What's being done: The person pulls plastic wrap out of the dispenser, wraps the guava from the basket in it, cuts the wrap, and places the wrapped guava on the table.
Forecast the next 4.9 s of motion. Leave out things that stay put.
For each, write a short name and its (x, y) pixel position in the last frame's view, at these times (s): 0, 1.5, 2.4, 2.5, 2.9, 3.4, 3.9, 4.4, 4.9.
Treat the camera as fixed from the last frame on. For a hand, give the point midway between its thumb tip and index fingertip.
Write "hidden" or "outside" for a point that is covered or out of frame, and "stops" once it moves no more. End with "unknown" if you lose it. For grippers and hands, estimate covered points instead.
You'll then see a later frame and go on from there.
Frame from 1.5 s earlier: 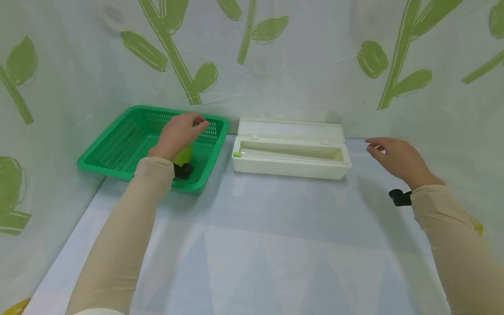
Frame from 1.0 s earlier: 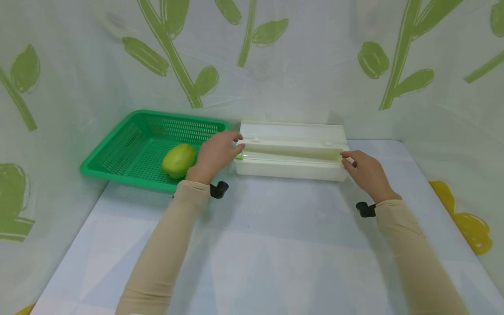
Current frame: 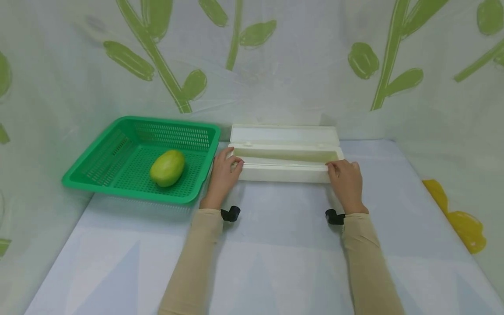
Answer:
left hand: (240, 163) (239, 163) (240, 160) (239, 162) (240, 161) (239, 163) (241, 167) (239, 169) (241, 177)
right hand: (329, 164) (336, 163) (340, 161) (340, 163) (341, 166) (342, 168) (342, 173) stops

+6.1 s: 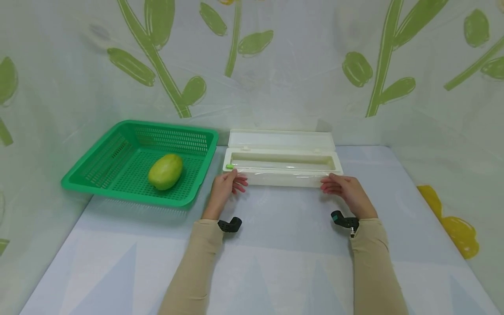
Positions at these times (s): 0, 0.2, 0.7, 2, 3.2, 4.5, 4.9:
right hand: (325, 179) (327, 180) (329, 178) (334, 170) (335, 167) (340, 167) (341, 166)

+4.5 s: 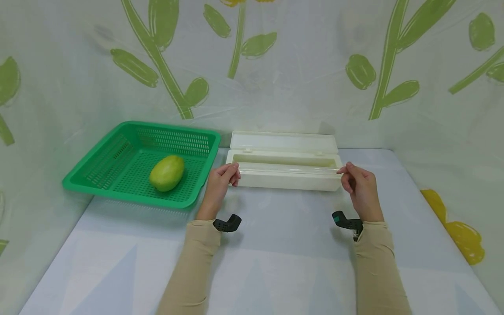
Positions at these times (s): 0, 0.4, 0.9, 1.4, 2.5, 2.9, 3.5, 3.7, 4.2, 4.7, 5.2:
right hand: (344, 169) (344, 168) (344, 167) (345, 166) (350, 164) (352, 162) (353, 162) (354, 162) stops

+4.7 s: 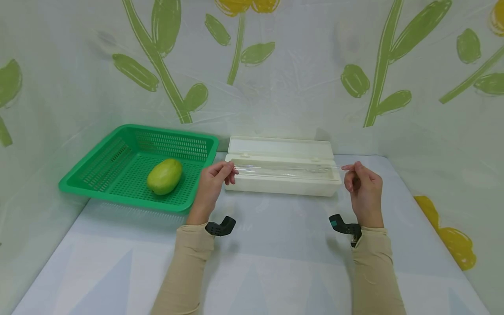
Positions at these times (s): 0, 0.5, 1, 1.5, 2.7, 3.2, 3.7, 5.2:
right hand: (350, 166) (353, 166) (354, 165) (355, 164) (359, 165) (361, 163) (364, 162) (378, 163)

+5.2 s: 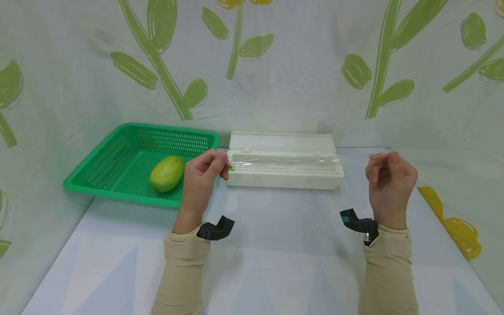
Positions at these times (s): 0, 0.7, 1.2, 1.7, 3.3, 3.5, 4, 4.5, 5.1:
clear plastic wrap: (291, 160) (291, 160) (292, 160) (293, 161) (293, 165) (294, 166) (294, 169) (295, 170) (295, 173)
left hand: (225, 162) (223, 161) (222, 162) (220, 161) (216, 165) (215, 166) (213, 168) (212, 169) (212, 173)
right hand: (379, 156) (386, 157) (390, 156) (393, 158) (406, 164) (408, 164) (413, 167) (418, 169) (411, 169)

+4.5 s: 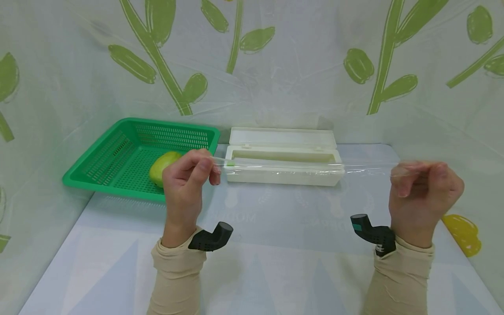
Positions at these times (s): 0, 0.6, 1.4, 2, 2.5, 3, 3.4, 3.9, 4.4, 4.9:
clear plastic wrap: (295, 168) (296, 171) (294, 181) (286, 207) (285, 217) (286, 223) (286, 226) stops
left hand: (211, 166) (211, 170) (232, 194) (227, 243) (224, 263) (222, 272) (221, 280) (221, 285) stops
right hand: (421, 167) (414, 167) (371, 185) (342, 239) (339, 268) (345, 290) (349, 294) (352, 303) stops

